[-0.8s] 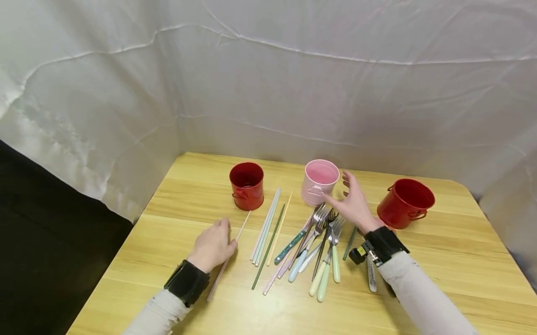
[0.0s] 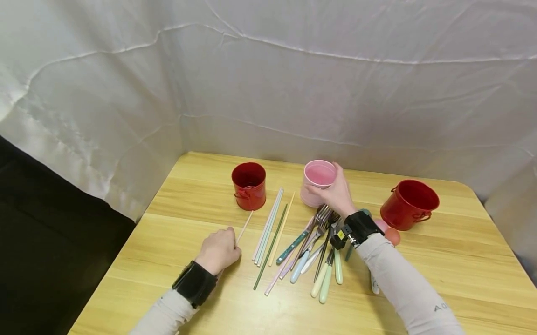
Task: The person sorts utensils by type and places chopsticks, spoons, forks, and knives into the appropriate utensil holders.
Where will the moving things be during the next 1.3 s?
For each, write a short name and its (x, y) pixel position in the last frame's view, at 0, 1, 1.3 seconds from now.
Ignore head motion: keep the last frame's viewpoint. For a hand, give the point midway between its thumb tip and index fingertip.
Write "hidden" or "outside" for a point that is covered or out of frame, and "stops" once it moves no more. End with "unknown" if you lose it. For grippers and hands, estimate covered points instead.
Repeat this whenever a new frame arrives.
pink chopstick: (237, 242) (245, 228) (266, 193)
left hand: (236, 247) (248, 226) (268, 193)

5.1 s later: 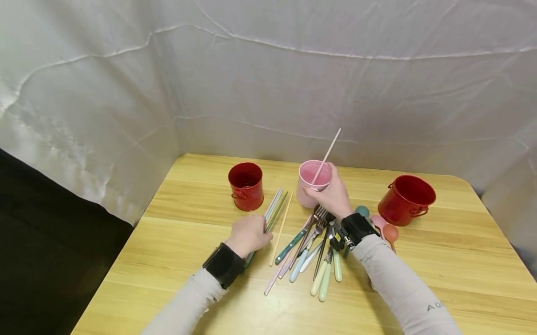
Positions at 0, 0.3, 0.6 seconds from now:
dark green chopstick: (264, 233) (267, 219) (272, 201)
left hand: (267, 236) (268, 222) (274, 200)

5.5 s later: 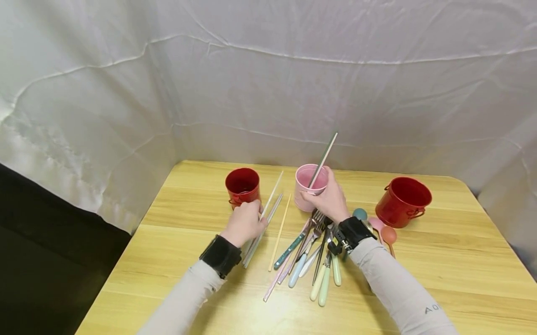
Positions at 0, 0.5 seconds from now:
pale green chopstick: (263, 214) (278, 171)
left hand: (264, 218) (278, 180)

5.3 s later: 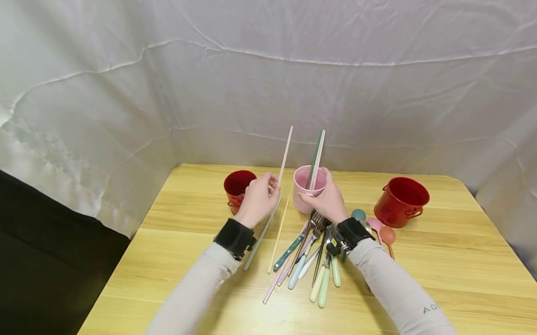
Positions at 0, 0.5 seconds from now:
pale pink chopstick: (282, 170) (299, 136)
left hand: (280, 185) (299, 154)

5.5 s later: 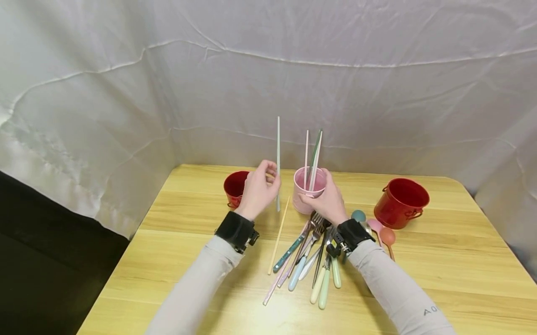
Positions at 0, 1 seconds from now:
light blue chopstick: (279, 165) (301, 166)
left hand: (279, 173) (301, 168)

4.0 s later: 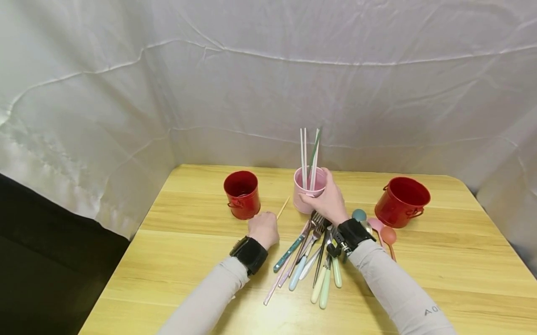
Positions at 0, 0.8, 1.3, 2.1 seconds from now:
yellow chopstick: (270, 230) (271, 225) (274, 205) (294, 142)
left hand: (275, 231) (272, 228) (274, 207) (295, 152)

